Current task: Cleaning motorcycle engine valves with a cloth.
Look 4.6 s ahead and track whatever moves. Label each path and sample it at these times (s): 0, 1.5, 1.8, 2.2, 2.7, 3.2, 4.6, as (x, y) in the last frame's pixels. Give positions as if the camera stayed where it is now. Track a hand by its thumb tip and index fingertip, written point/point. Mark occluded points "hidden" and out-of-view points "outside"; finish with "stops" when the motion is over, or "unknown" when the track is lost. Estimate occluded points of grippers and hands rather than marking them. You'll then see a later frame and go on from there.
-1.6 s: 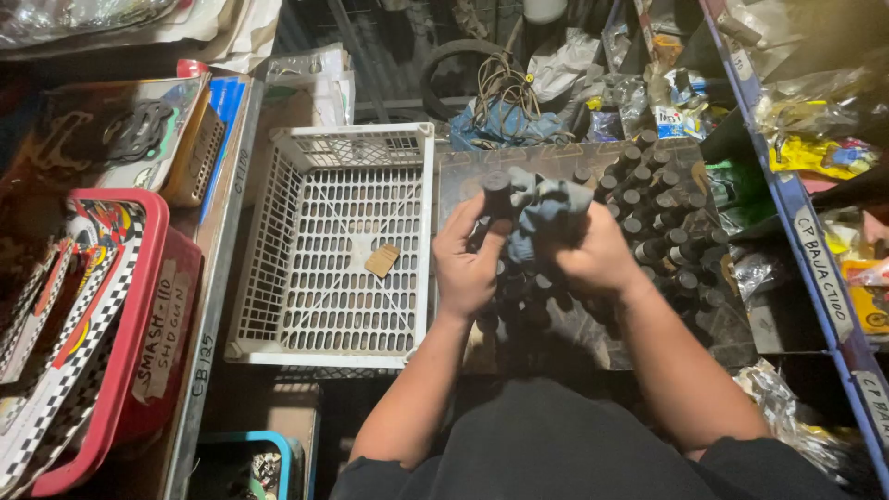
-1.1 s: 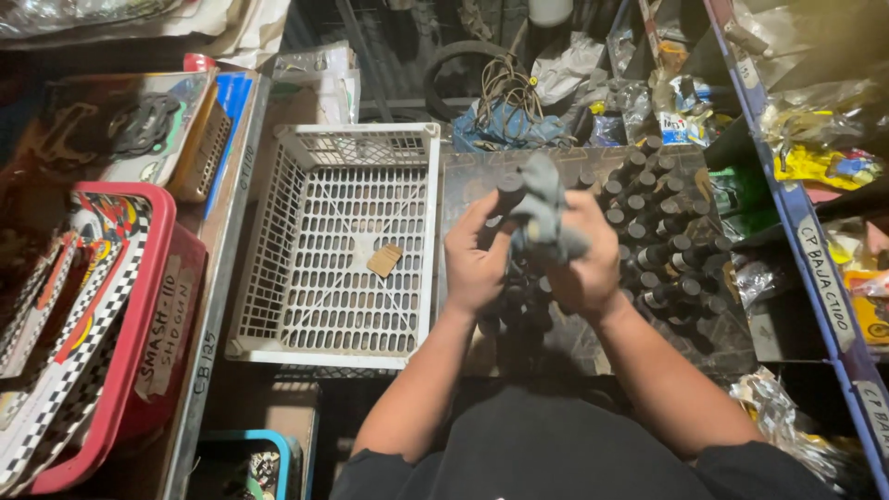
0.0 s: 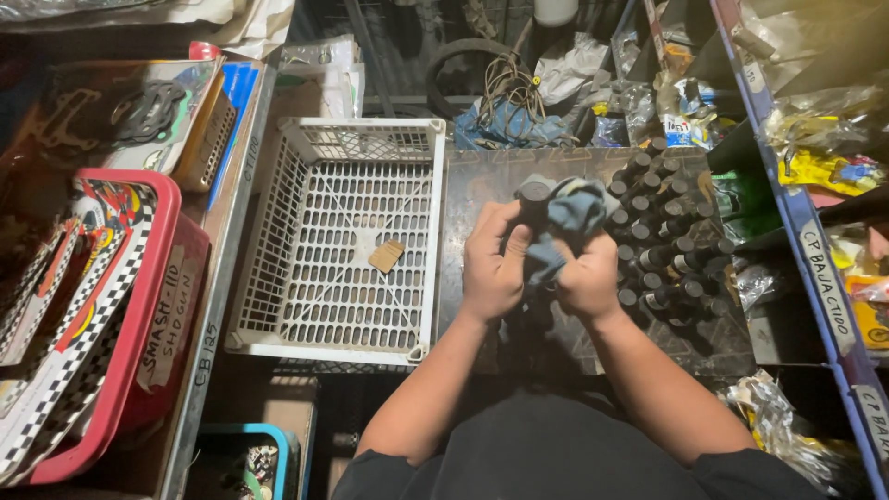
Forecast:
blue-grey cloth: (568, 219) (565, 212) (561, 217) (572, 200) (567, 203) (541, 236) (545, 223)
black capped valve tube: (532, 208) (527, 205) (526, 201) (532, 229) (529, 236) (500, 215) (509, 209)
left hand: (526, 221)/(539, 201) (522, 214)/(532, 200) (527, 212)/(526, 196) (542, 226)/(544, 216) (545, 238)/(538, 227) (519, 220)/(512, 204) (532, 222)/(514, 198)
right hand: (543, 239)/(537, 223) (532, 229)/(533, 221) (545, 263)/(545, 227) (537, 215)/(556, 209) (530, 222)/(555, 231) (529, 267)/(530, 247) (530, 247)/(535, 211)

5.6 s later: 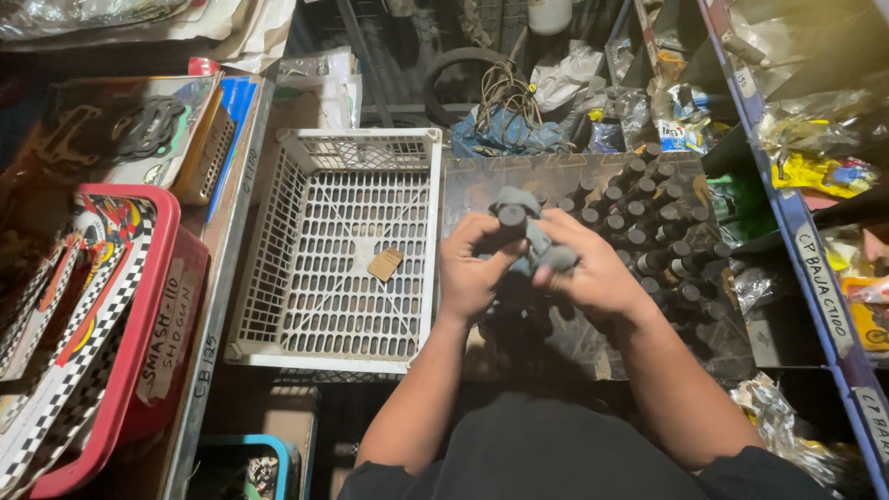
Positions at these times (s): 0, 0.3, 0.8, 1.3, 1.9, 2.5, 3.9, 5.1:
blue-grey cloth: (539, 239) (551, 231) (551, 226) (482, 192) (383, 144) (386, 156) (536, 194) (559, 196)
black capped valve tube: (508, 226) (523, 228) (521, 221) (430, 176) (365, 162) (375, 172) (412, 182) (412, 182)
left hand: (528, 241)/(516, 231) (544, 240)/(529, 227) (538, 236)/(528, 220) (451, 179)/(438, 168) (370, 170)/(367, 147) (386, 186)/(380, 165) (496, 234)/(489, 218) (512, 170)/(520, 140)
right hand: (522, 278)/(514, 231) (538, 250)/(542, 242) (536, 245)/(543, 242) (492, 202)/(484, 190) (392, 162)/(379, 138) (397, 174)/(394, 154) (551, 211)/(536, 184) (536, 199)/(541, 189)

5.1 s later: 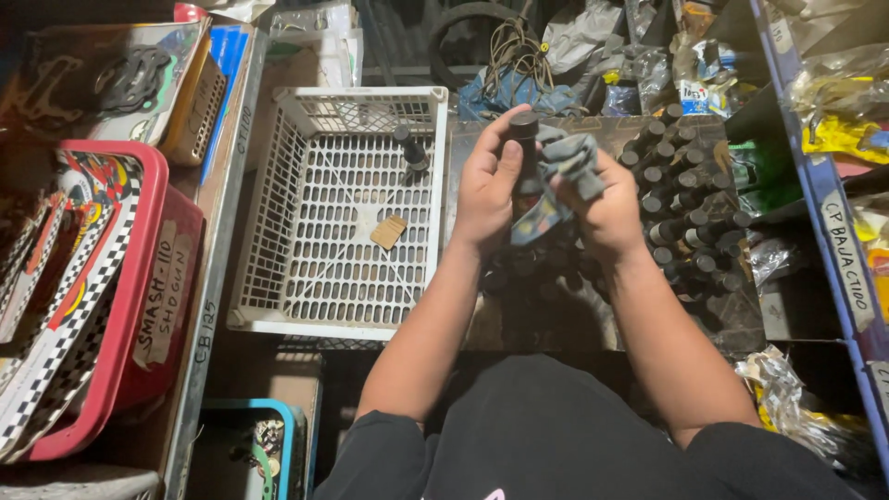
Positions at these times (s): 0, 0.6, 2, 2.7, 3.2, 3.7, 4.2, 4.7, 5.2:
blue-grey cloth: (565, 169) (573, 193) (566, 211) (562, 215) (562, 231) (564, 218) (565, 204) (566, 215) (569, 188)
black capped valve tube: (525, 156) (539, 164) (542, 177) (538, 178) (545, 183) (544, 180) (534, 174) (534, 164) (522, 177)
left hand: (515, 141)/(525, 108) (536, 164)/(545, 120) (539, 175)/(545, 135) (534, 177)/(541, 139) (539, 180)/(548, 142) (548, 185)/(549, 142) (557, 180)/(542, 133) (554, 182)/(541, 116) (559, 189)/(529, 171)
right hand: (540, 173)/(546, 162) (534, 202)/(544, 188) (545, 223)/(542, 210) (534, 235)/(539, 193) (539, 223)/(546, 206) (536, 218)/(543, 210) (548, 196)/(551, 192) (578, 185)/(559, 185) (551, 200)/(557, 176)

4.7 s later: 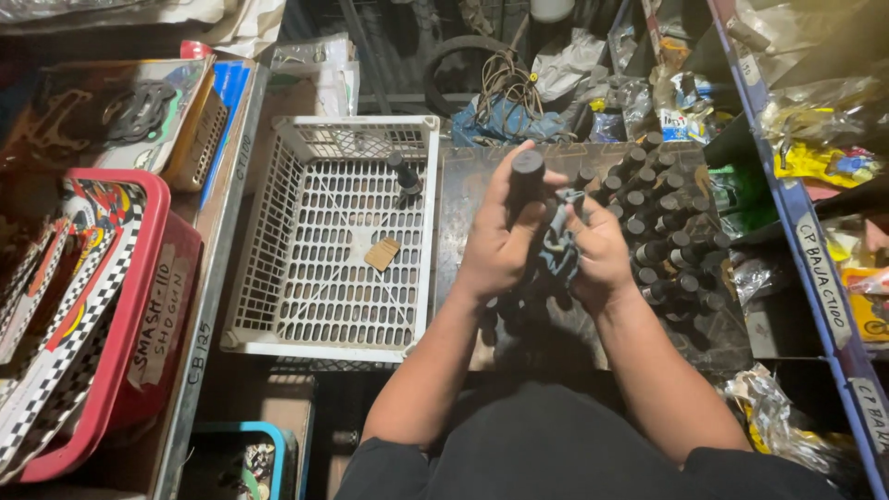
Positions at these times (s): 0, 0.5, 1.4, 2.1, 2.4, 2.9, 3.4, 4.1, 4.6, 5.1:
blue-grey cloth: (558, 233) (560, 208) (555, 218) (566, 226) (564, 223) (581, 211) (572, 220) (566, 231) (570, 235) (584, 218)
black capped valve tube: (525, 185) (514, 197) (507, 192) (537, 191) (544, 186) (544, 190) (542, 184) (557, 195) (572, 189) (566, 194)
left hand: (545, 202)/(531, 139) (551, 208)/(521, 191) (528, 205)/(523, 170) (549, 210)/(544, 187) (551, 203)/(540, 180) (552, 216)/(545, 181) (558, 211)/(537, 181) (563, 218)/(546, 188) (562, 214)/(563, 183) (557, 214)/(559, 186)
right hand: (569, 204)/(551, 204) (543, 219)/(548, 196) (531, 232)/(547, 200) (547, 230)/(557, 211) (536, 239)/(548, 201) (577, 206)/(575, 210) (559, 217)/(560, 207) (559, 205)/(563, 192) (579, 200)/(582, 198) (584, 190)/(584, 180)

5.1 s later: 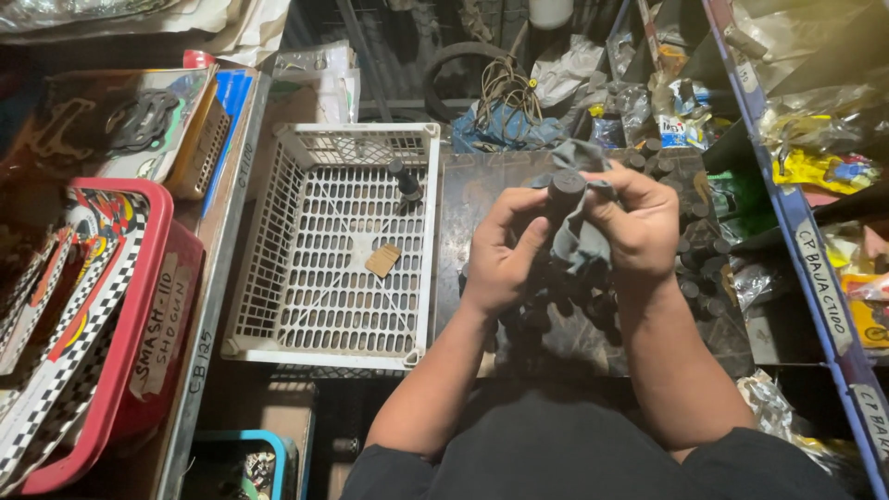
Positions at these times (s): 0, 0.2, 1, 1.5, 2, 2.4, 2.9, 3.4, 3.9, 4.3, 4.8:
blue-grey cloth: (581, 222) (567, 228) (572, 206) (564, 229) (562, 227) (552, 226) (552, 219) (553, 207) (552, 216) (545, 212) (540, 206)
black capped valve tube: (563, 199) (551, 192) (526, 193) (537, 199) (529, 197) (526, 197) (523, 192) (522, 188) (528, 186) (525, 182) (514, 187)
left hand: (554, 218)/(556, 191) (547, 210)/(544, 174) (536, 217)/(538, 184) (553, 224)/(541, 193) (545, 223)/(539, 192) (545, 221)/(533, 193) (546, 215)/(528, 189) (540, 208)/(526, 179) (544, 211)/(527, 180) (542, 206)/(525, 177) (533, 209)/(518, 182)
right hand: (581, 195)/(581, 185) (551, 221)/(549, 195) (549, 237)/(606, 159) (532, 245)/(550, 203) (548, 231)/(555, 211) (541, 229)/(548, 216) (528, 239)/(542, 220) (526, 232)/(543, 195) (531, 234)/(536, 207) (558, 234)/(535, 166) (531, 220)/(540, 199)

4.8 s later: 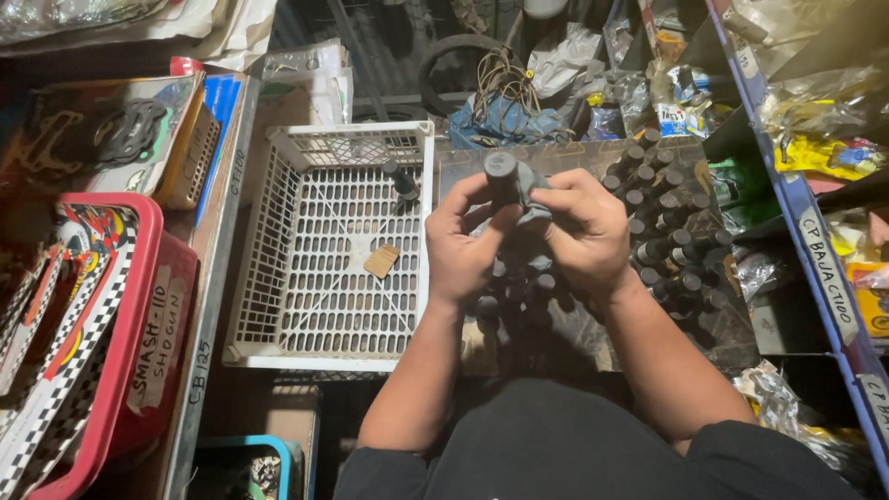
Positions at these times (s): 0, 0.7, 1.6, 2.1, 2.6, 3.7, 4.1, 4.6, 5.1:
blue-grey cloth: (531, 203) (536, 208) (548, 214) (550, 215) (556, 216) (546, 228) (546, 238) (544, 236) (542, 216)
black capped valve tube: (503, 185) (510, 189) (522, 182) (520, 179) (522, 187) (502, 191) (501, 192) (496, 191) (513, 188)
left hand: (523, 207)/(507, 179) (531, 212)/(516, 182) (539, 204)/(524, 174) (529, 202)/(516, 171) (539, 212)/(523, 179) (524, 206)/(509, 174) (516, 205)/(502, 178) (517, 207)/(501, 180) (539, 208)/(518, 182)
right hand: (522, 218)/(530, 196) (517, 232)/(530, 204) (531, 221)/(540, 198) (526, 225)/(530, 193) (528, 228)/(541, 202) (554, 207)/(536, 191) (542, 207)/(532, 231) (544, 208)/(537, 231) (511, 232)/(527, 186)

